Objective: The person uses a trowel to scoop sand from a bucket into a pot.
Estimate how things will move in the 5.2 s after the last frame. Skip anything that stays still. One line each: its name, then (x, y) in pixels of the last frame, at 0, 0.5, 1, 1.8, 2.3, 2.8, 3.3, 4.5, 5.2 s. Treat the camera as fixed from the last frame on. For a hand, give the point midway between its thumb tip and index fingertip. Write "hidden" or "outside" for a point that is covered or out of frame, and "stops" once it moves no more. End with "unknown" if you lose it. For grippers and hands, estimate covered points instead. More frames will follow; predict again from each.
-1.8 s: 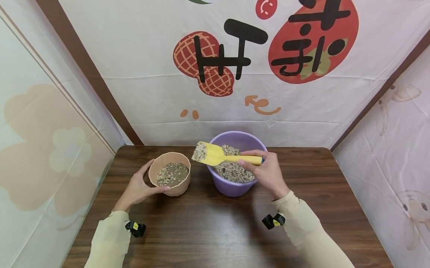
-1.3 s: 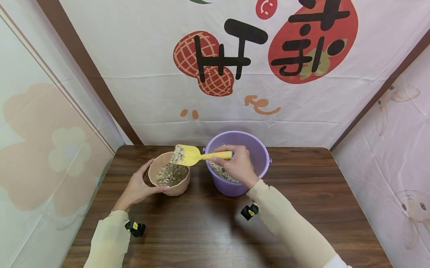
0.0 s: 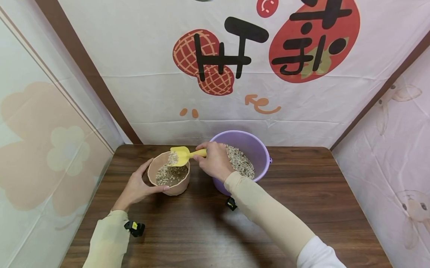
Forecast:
yellow plastic trowel: (188, 155) (194, 154) (197, 153) (202, 152) (211, 151) (228, 151) (246, 152) (255, 158) (256, 159)
right hand: (186, 152) (190, 152) (194, 152) (202, 151) (215, 150) (233, 151) (250, 153) (259, 159) (259, 160)

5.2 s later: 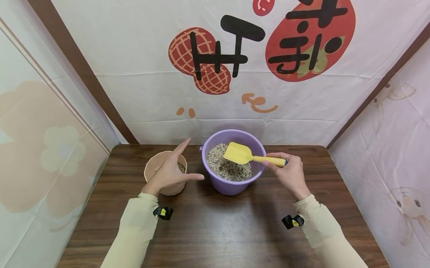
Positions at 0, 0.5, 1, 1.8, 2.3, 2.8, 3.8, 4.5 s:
yellow plastic trowel: (253, 158) (254, 159) (253, 161) (247, 165) (240, 164) (238, 161) (239, 158) (248, 154)
left hand: (188, 156) (202, 157) stops
right hand: (256, 158) (257, 159) (256, 160) (248, 163) (240, 161) (238, 159) (242, 157) (253, 154)

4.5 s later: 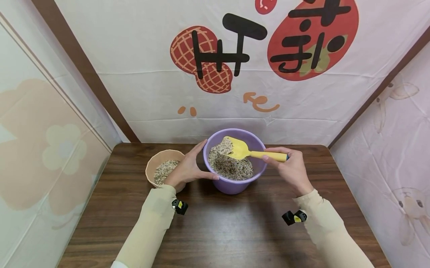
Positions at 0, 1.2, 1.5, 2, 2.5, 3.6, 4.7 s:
yellow plastic trowel: (249, 153) (254, 156) (253, 156) (253, 157) (254, 157) (222, 157) (182, 168)
right hand: (255, 154) (259, 156) (258, 156) (258, 157) (258, 157) (228, 157) (182, 164)

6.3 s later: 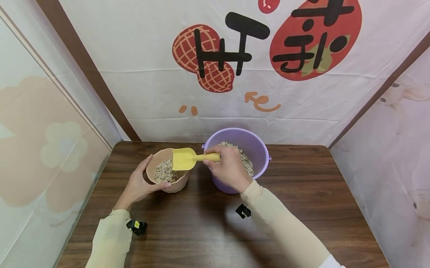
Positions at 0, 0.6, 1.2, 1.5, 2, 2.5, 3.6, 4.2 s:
yellow plastic trowel: (196, 158) (219, 147) (242, 145) (249, 149) (253, 154) stops
right hand: (195, 157) (224, 148) (248, 147) (253, 150) (256, 154) (257, 155) stops

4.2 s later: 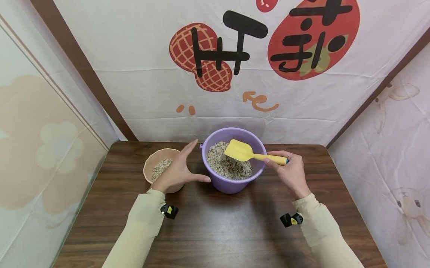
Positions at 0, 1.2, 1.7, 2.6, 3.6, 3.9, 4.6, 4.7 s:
yellow plastic trowel: (253, 156) (251, 157) (252, 155) (253, 156) (245, 157) (245, 156) (240, 155) (238, 155)
right hand: (257, 156) (253, 155) (252, 154) (252, 151) (245, 150) (244, 150) (239, 149) (238, 149)

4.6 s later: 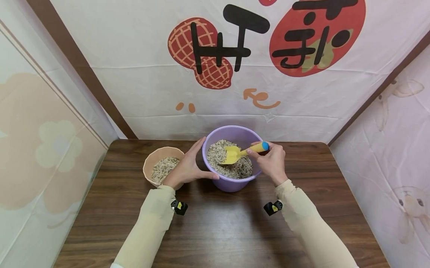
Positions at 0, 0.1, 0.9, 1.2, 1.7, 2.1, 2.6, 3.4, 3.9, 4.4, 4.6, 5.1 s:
yellow plastic trowel: (241, 153) (239, 153) (236, 156) (236, 156) (237, 155) (242, 153) (250, 151) (250, 151) (250, 151) (250, 150) (250, 150) (248, 147)
right hand: (240, 147) (239, 147) (238, 154) (237, 154) (239, 153) (246, 153) (254, 151) stops

